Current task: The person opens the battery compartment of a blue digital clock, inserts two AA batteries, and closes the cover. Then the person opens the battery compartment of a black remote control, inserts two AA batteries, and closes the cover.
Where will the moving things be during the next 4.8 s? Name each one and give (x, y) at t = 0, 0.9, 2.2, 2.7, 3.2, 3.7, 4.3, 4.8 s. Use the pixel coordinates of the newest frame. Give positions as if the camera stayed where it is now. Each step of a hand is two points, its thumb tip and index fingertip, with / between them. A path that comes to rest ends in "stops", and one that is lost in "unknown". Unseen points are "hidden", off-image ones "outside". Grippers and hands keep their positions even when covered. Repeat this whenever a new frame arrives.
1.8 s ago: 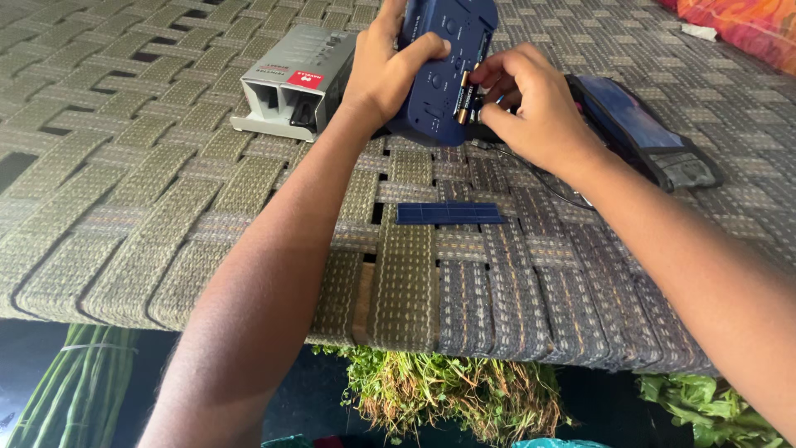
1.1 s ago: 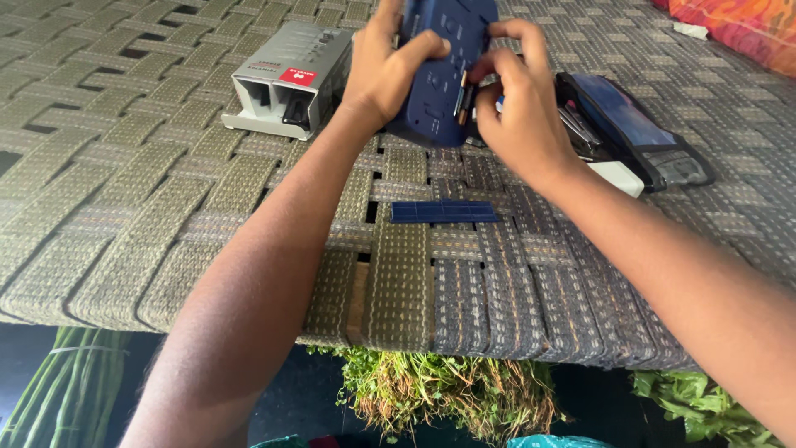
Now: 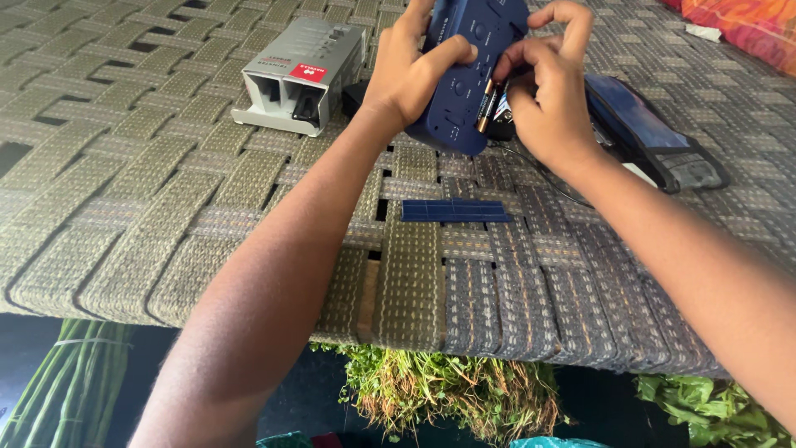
blue digital clock: (468, 75) (467, 77) (458, 62) (460, 66) (473, 75) (457, 68) (462, 71) (437, 60)
black and copper battery: (486, 101) (486, 104) (477, 167) stops
black and copper battery: hidden hidden (492, 45) (494, 47) (512, 51) (455, 90) (390, 133) (390, 133)
black and copper battery: (489, 113) (483, 119) (482, 81) (484, 84) (491, 103) (474, 90) (476, 101) (484, 123)
left hand: (465, 51)/(457, 3) (468, 53)/(451, 2) (455, 34)/(429, 0) (461, 35)/(426, 0) (474, 53)/(445, 11) (460, 40)/(427, 9) (458, 49)/(433, 5) (433, 26)/(399, 13)
right hand: (526, 82)/(513, 80) (512, 90)/(502, 80) (503, 90)/(506, 56) (505, 91)/(503, 59) (525, 90)/(515, 79) (519, 93)/(509, 108) (486, 96)/(484, 75) (495, 114)/(495, 102)

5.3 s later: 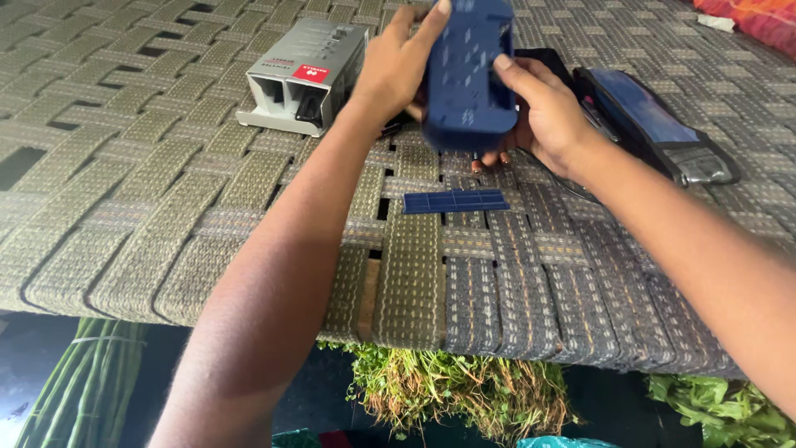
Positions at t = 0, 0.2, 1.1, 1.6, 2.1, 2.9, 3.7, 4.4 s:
blue digital clock: (469, 75) (462, 97) (455, 136) (450, 150) (450, 151) (445, 116) (445, 119) (442, 112)
black and copper battery: (392, 129) (392, 129) (366, 124) (470, 63) (513, 81) (488, 74) (478, 92) (473, 82)
left hand: (444, 7)/(426, 12) (388, 92)/(377, 88) (374, 135)/(362, 134) (467, 57)/(449, 76) (456, 102)/(396, 132) (453, 62)/(430, 69) (450, 81)/(398, 41) (454, 73)/(434, 47)
right hand: (505, 60)/(492, 69) (493, 74)/(483, 77) (479, 95)/(479, 119) (488, 92)/(483, 43) (511, 67)/(509, 78) (496, 69)/(478, 74) (494, 112)/(477, 86) (489, 93)/(476, 78)

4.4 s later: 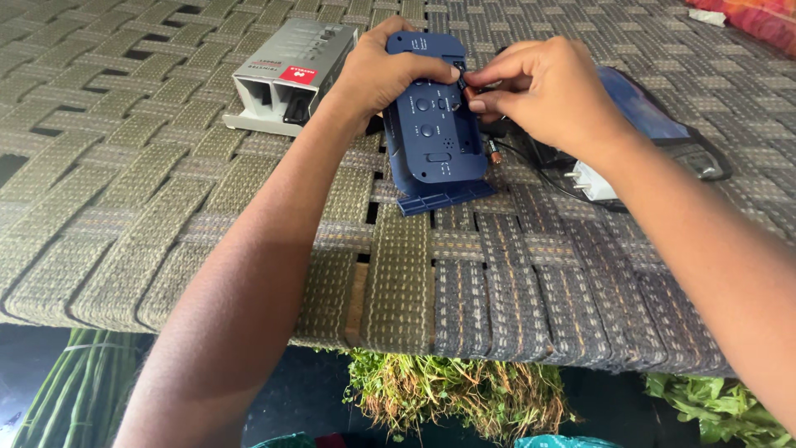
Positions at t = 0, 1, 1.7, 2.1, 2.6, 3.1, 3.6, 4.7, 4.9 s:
blue digital clock: (434, 115) (433, 112) (435, 116) (434, 118) (436, 125) (432, 131) (437, 140) (421, 100) (419, 103)
black and copper battery: hidden (491, 90) (467, 123) (465, 121) (475, 117) hidden hidden (487, 97) (479, 95)
left hand: (445, 76)/(426, 50) (445, 60)/(425, 50) (439, 63)/(413, 50) (438, 67)/(415, 55) (434, 71)/(407, 54) (433, 80)/(401, 62) (443, 96)/(413, 87) (447, 64)/(412, 24) (446, 65)/(409, 27)
right hand: (481, 95)/(468, 80) (490, 80)/(486, 68) (471, 128)/(470, 111) (474, 142)/(469, 102) (474, 124)/(484, 107) (466, 135)/(470, 121) (458, 126)/(463, 111) (486, 110)/(487, 93) (484, 98)/(482, 75)

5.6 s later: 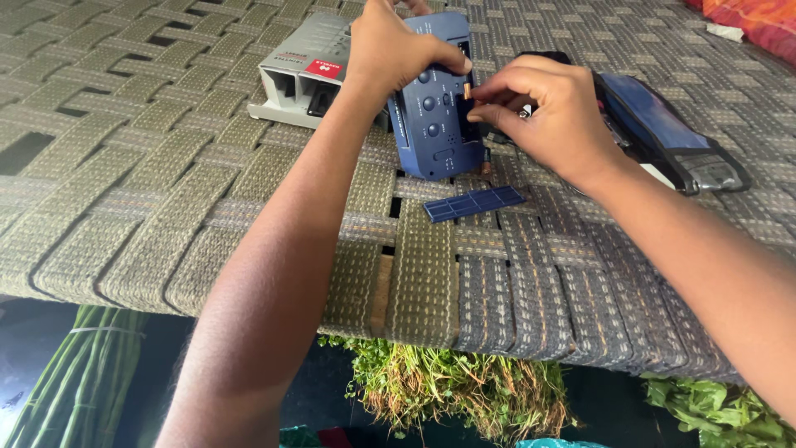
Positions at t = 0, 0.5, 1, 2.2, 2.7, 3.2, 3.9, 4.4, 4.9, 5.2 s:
blue digital clock: (437, 100) (436, 100) (420, 101) (424, 101) (425, 100) (429, 99) (431, 101) (421, 88) (436, 103) (430, 100)
black and copper battery: (468, 81) (467, 82) (443, 79) (452, 81) (452, 80) (459, 81) (460, 79) (451, 68) (468, 81) (464, 80)
black and copper battery: (479, 107) (474, 110) (456, 117) (459, 113) (463, 111) (467, 114) (468, 114) (458, 103) (473, 126) (469, 120)
left hand: (457, 62)/(417, 25) (456, 65)/(419, 31) (431, 65)/(388, 39) (441, 62)/(396, 39) (441, 63)/(400, 39) (449, 69)/(410, 34) (451, 68)/(408, 34) (443, 54)/(408, 33) (461, 72)/(416, 40) (454, 66)/(416, 36)
right hand: (473, 115)/(477, 96) (468, 115)/(476, 99) (468, 142)/(470, 130) (464, 129)/(475, 124) (469, 126)/(480, 129) (471, 128)/(481, 127) (476, 137)/(480, 116) (462, 128)/(457, 112) (476, 105)/(477, 111) (477, 142)/(463, 127)

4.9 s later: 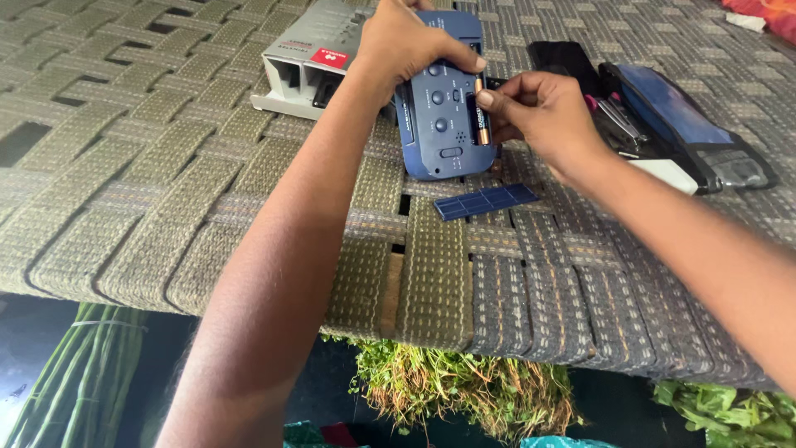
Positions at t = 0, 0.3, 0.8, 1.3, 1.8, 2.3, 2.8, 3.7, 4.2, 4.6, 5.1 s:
blue digital clock: (445, 97) (439, 94) (439, 81) (427, 80) (432, 80) (440, 85) (442, 87) (454, 79) (450, 80) (462, 83) (446, 94)
blue battery cover: (485, 200) (485, 200) (485, 200) (485, 200) (485, 200) (485, 200) (485, 200) (479, 201) (528, 76) (531, 70) (546, 81)
black and copper battery: (498, 159) (498, 159) (498, 159) (495, 148) (499, 110) (478, 95) (468, 109) (475, 106) (471, 106) (486, 107) (467, 118)
black and copper battery: (478, 75) (474, 74) (474, 57) (463, 59) (468, 55) (476, 60) (480, 62) (494, 63) (488, 65) (499, 72) (487, 81)
black and copper battery: (483, 121) (479, 115) (477, 100) (460, 106) (466, 102) (471, 117) (472, 122) (483, 112) (478, 115) (494, 114) (475, 125)
left hand: (471, 65)/(425, 32) (465, 58)/(425, 28) (454, 32)/(440, 20) (454, 24)/(427, 17) (461, 19)/(424, 22) (476, 32)/(434, 44) (475, 41)/(435, 25) (471, 52)/(435, 29) (463, 47)/(436, 52) (472, 48)/(439, 44) (463, 55)/(453, 73)
right hand: (486, 99)/(487, 105) (487, 137)/(472, 122) (482, 126)/(475, 101) (514, 157)/(502, 146) (511, 115)/(487, 76) (477, 99)/(480, 75) (470, 108)/(469, 96) (507, 217)/(491, 193) (536, 92)/(530, 76) (545, 68)/(534, 65) (564, 49)/(564, 52)

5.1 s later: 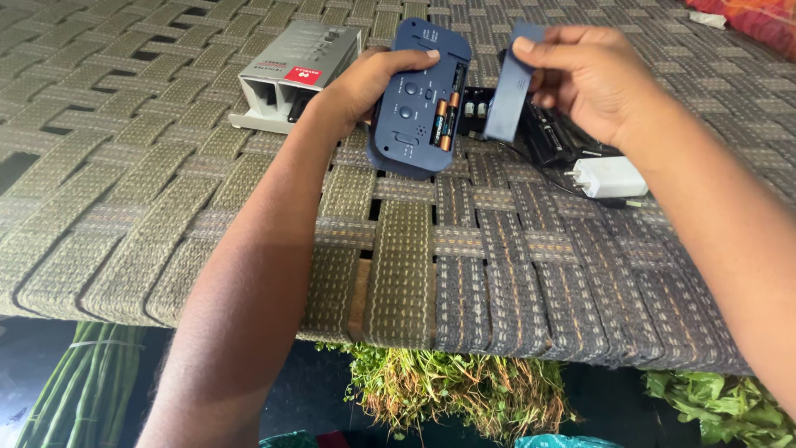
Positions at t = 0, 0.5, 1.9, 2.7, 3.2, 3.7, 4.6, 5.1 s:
blue digital clock: (419, 100) (434, 98) stops
blue battery cover: (512, 82) (478, 106) (477, 100) (469, 112) (481, 110) (479, 111) (471, 112) (486, 119)
black and copper battery: (438, 122) (454, 122) hidden hidden (452, 125) stops
black and copper battery: (458, 85) hidden hidden hidden (469, 87) stops
black and copper battery: (449, 128) hidden hidden hidden (459, 134) stops
left hand: (431, 61)/(425, 78) (445, 57)/(424, 60) (448, 61)/(421, 61) (449, 61)/(425, 61) (445, 60)/(423, 59) (442, 60)/(419, 63) (446, 61)/(421, 58) (444, 66)/(411, 55)
right hand: (527, 50)/(528, 54) (494, 80)/(493, 63) (500, 77)/(498, 57) (491, 89)/(499, 72) (501, 84)/(502, 67) (500, 90)/(500, 74) (491, 88)/(491, 73) (503, 90)/(503, 77)

